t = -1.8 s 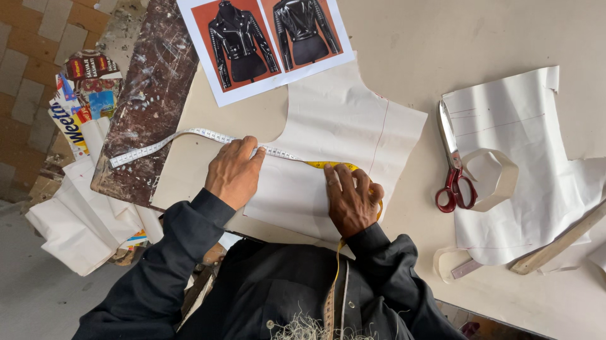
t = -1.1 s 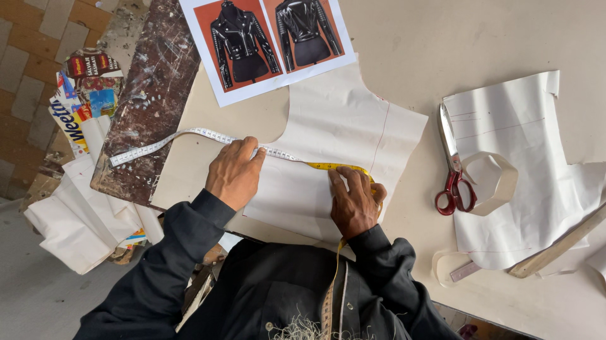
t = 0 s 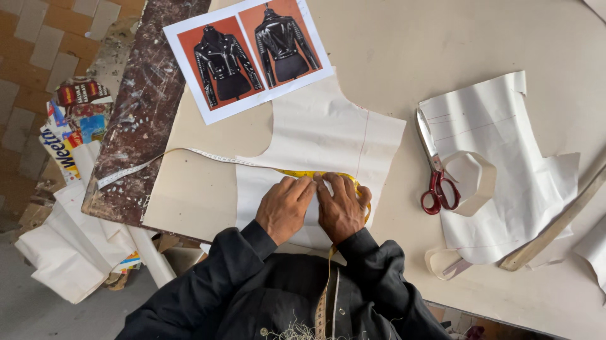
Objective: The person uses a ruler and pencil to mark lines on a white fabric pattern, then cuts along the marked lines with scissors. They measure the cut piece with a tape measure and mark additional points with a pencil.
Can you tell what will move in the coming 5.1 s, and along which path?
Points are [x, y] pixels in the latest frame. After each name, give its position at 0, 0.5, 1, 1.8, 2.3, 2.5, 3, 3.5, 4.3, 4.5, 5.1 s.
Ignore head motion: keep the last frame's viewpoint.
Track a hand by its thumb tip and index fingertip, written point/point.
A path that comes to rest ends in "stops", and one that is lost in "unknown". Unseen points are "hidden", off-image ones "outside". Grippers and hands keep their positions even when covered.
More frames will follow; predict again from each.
yellow and white tape measure: [295, 174] [300, 172] [314, 168] [310, 168] [300, 166] [302, 167] [301, 169] [299, 171] [287, 175] stops
yellow pencil: hidden hidden hidden hidden hidden hidden [559, 214] [599, 243] [345, 180] [338, 180] [335, 179]
creased white pattern piece: [494, 166] [494, 166] [494, 166] [494, 166] [496, 157] [491, 153] [487, 139] [487, 144] stops
left hand: [303, 197]/[311, 183] [299, 204]/[310, 175] [296, 193]/[309, 172] [291, 194]/[305, 172] [287, 197]/[301, 172] [288, 195]/[302, 171] [286, 198]/[299, 175] [294, 200]/[306, 176] [290, 206]/[302, 182] stops
right hand: [325, 195]/[316, 175] [332, 198]/[323, 179] [442, 221]/[450, 210] [491, 184]/[530, 173] [514, 220]/[531, 229] [522, 215]/[525, 215] [540, 218]/[563, 208] [576, 255]/[604, 242] [327, 176]/[321, 171] [322, 177]/[319, 170] [320, 178]/[318, 170]

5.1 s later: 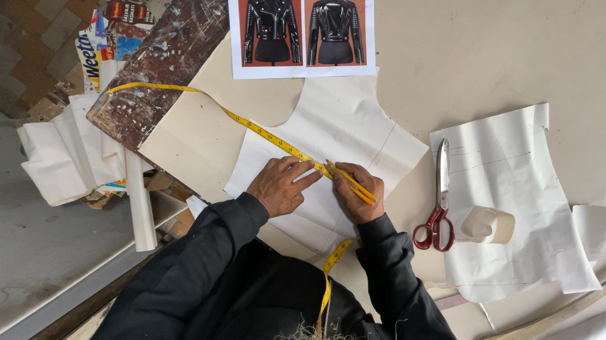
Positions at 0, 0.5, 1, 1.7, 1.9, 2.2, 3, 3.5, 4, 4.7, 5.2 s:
yellow and white tape measure: [307, 160] [306, 160] [307, 161] [309, 162] [307, 161] [307, 160] [306, 159] [310, 162] [309, 163] [287, 180] [335, 285]
yellow pencil: [352, 181] [353, 181] [351, 182] [359, 184] [356, 184] [358, 183] [351, 181] [371, 188] [347, 198] [346, 238] [407, 322]
left hand: [299, 192]/[318, 172] [299, 193]/[317, 173] [298, 193]/[317, 173] [298, 192]/[318, 173] [299, 193]/[318, 173] [299, 193]/[318, 173] [298, 193]/[318, 173] [298, 192]/[318, 172] [298, 191]/[317, 172] [294, 200]/[309, 191] [248, 236]/[243, 230]
right hand: [338, 175]/[338, 167] [337, 175]/[339, 166] [337, 175]/[338, 167] [347, 175]/[343, 169] [342, 175]/[340, 169] [343, 175]/[342, 168] [338, 174]/[336, 165] [353, 175]/[357, 161] [329, 202]/[345, 178] [331, 233]/[341, 215] [393, 330]/[420, 312]

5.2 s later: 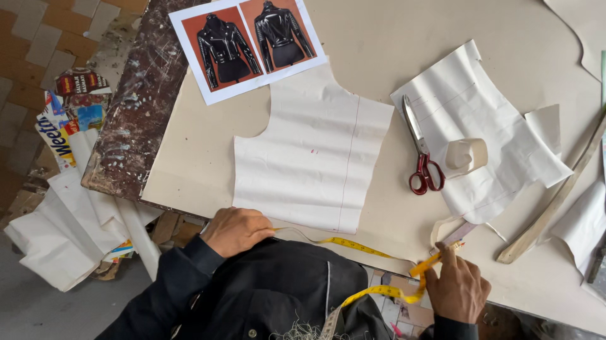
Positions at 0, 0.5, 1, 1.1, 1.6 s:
yellow and white tape measure: [365, 248] [320, 234] [301, 210] stops
yellow pencil: [436, 259] [335, 232] [319, 206] stops
left hand: [274, 233]/[266, 231] [308, 230]/[299, 226] [256, 225]/[257, 205] [266, 233]/[265, 208] [269, 230]/[265, 205]
right hand: [427, 270]/[443, 245] [321, 236]/[321, 236] [306, 210]/[310, 223] stops

